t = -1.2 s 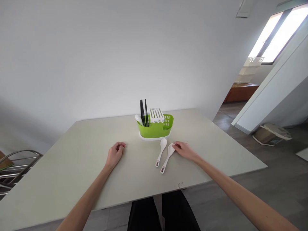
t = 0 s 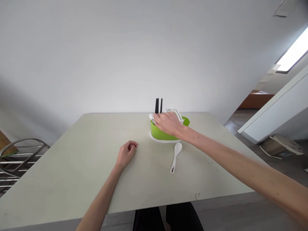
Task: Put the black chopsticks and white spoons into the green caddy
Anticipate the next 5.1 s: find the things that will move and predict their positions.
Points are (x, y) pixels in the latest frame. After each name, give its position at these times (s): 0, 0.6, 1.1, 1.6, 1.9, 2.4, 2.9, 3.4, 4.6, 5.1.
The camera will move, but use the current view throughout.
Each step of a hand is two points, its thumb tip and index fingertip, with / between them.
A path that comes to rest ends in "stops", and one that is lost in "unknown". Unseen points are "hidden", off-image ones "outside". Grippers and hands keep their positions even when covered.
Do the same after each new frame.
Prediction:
white plastic spoon: (160, 113) (152, 120) stops
white plastic spoon: (176, 156) (176, 156) (175, 154) (170, 133) (168, 113) (156, 123) stops
right hand: (157, 119)/(157, 121) (158, 132)/(156, 126) (178, 145)/(180, 145) (176, 120)/(176, 123) (171, 104)/(173, 106) (159, 121)/(159, 122) (166, 131)/(163, 125) (192, 144)/(192, 132) (203, 152)/(201, 145) (202, 150)/(199, 143)

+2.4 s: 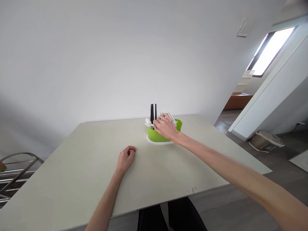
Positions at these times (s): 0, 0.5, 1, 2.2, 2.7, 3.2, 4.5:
left hand: (132, 151)/(136, 151) (133, 151)/(136, 151) (134, 150)/(136, 151) (136, 152)/(136, 153) (135, 152)/(136, 153) (134, 153)/(136, 153) (142, 157)/(143, 159)
right hand: (155, 124)/(156, 126) (162, 133)/(159, 128) (187, 143)/(186, 132) (198, 150)/(195, 144) (197, 149)/(194, 142) (197, 149)/(195, 143) (187, 142)/(186, 130)

